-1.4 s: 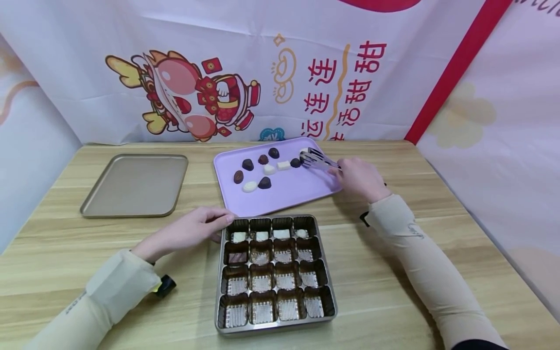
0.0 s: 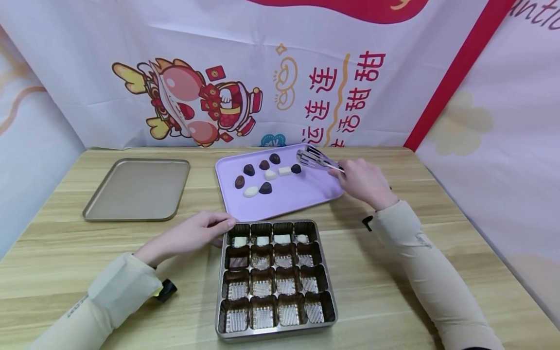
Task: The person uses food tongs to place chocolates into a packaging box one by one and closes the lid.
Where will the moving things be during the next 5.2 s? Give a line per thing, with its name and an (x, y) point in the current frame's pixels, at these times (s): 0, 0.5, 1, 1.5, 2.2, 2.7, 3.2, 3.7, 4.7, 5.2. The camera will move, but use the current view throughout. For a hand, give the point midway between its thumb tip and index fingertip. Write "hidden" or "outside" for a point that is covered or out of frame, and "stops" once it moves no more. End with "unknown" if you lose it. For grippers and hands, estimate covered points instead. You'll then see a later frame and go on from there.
metal food tongs: (324, 162) (309, 170) (298, 191) (296, 219) (293, 233) (291, 237) (292, 233) (307, 177) (289, 187) (287, 186)
dark heart-shaped chocolate: (303, 157) (283, 165) (269, 190) (263, 224) (261, 245) (260, 254) (260, 261) stops
right hand: (330, 175) (317, 181) (309, 197) (312, 223) (313, 236) (310, 240) (309, 234) (317, 187) (298, 196) (296, 195)

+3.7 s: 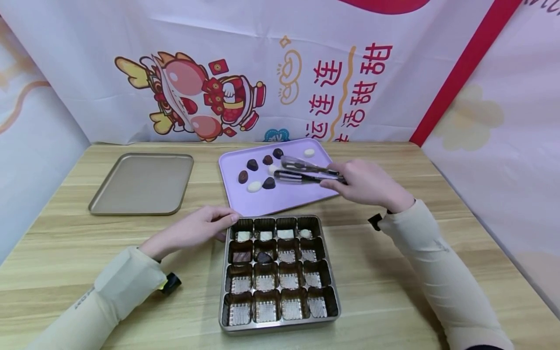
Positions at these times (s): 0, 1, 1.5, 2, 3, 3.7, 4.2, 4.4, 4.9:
metal food tongs: (311, 173) (292, 183) (291, 182) (293, 181) (296, 181) (301, 190) (314, 197) (318, 201) (319, 218)
dark heart-shaped chocolate: (269, 183) (269, 183) (268, 182) (269, 181) (271, 182) (272, 192) (282, 199) (287, 205) (286, 225)
right hand: (321, 183) (301, 192) (300, 191) (304, 190) (309, 190) (317, 198) (328, 203) (331, 208) (334, 223)

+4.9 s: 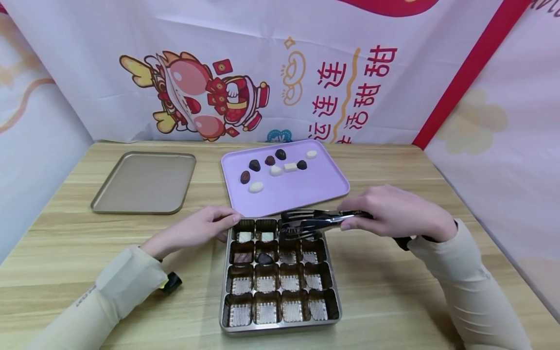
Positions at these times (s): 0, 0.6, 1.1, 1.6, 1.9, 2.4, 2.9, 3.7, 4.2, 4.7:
metal food tongs: (322, 220) (325, 232) (324, 234) (322, 234) (321, 235) (328, 215) (334, 167) (323, 166) stops
dark heart-shaped chocolate: (289, 227) (290, 241) (290, 247) (288, 248) (288, 248) (289, 258) stops
right hand: (337, 225) (341, 237) (334, 236) (329, 234) (329, 233) (333, 216) (340, 176) (328, 174) (328, 174) (334, 176)

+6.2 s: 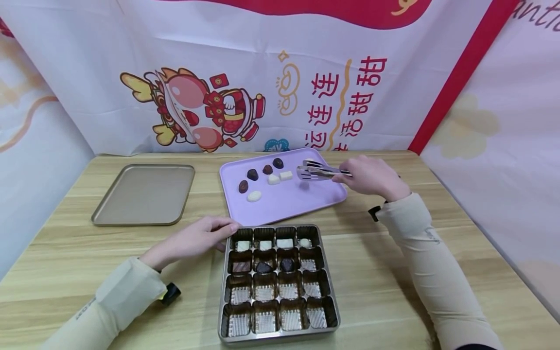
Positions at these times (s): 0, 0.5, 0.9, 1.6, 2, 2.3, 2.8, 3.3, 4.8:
metal food tongs: (326, 172) (327, 178) (327, 195) (342, 233) (340, 238) (342, 230) (333, 178) (332, 161) (318, 169)
dark rounded chocolate: (304, 172) (303, 178) (297, 198) (309, 244) (308, 258) (307, 265) stops
right hand: (334, 181) (337, 188) (336, 203) (355, 236) (350, 237) (352, 233) (339, 187) (335, 163) (324, 177)

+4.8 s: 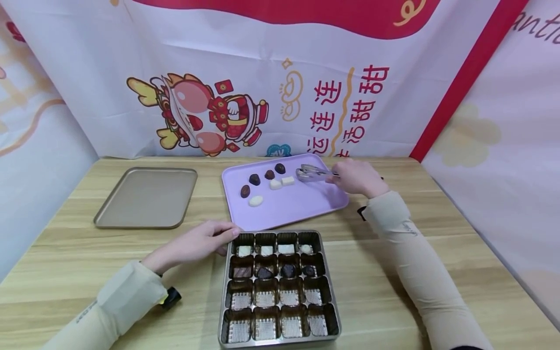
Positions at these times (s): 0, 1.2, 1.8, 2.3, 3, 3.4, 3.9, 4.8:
metal food tongs: (320, 174) (310, 175) (293, 194) (277, 225) (267, 269) (266, 270) (266, 267) (306, 173)
white oval chocolate: (304, 172) (287, 173) (263, 195) (244, 232) (234, 286) (235, 288) (241, 298) (241, 298)
right hand: (326, 183) (321, 185) (308, 201) (301, 229) (291, 263) (290, 264) (286, 262) (315, 182)

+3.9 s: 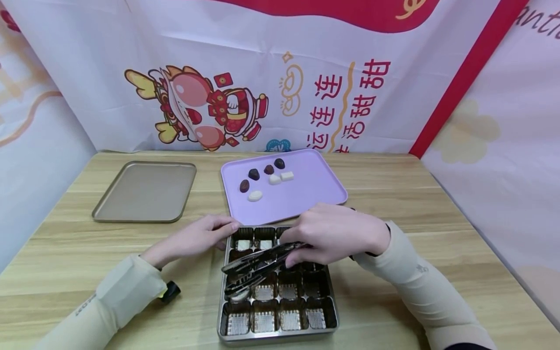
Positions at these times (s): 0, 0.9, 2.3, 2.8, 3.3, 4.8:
metal food tongs: (265, 262) (305, 168) (308, 179) (308, 183) (307, 181) (290, 244)
white rectangular chocolate: (287, 176) (287, 176) (292, 179) (291, 183) (288, 181) (258, 259)
right hand: (286, 257) (314, 177) (315, 186) (316, 189) (318, 189) (313, 243)

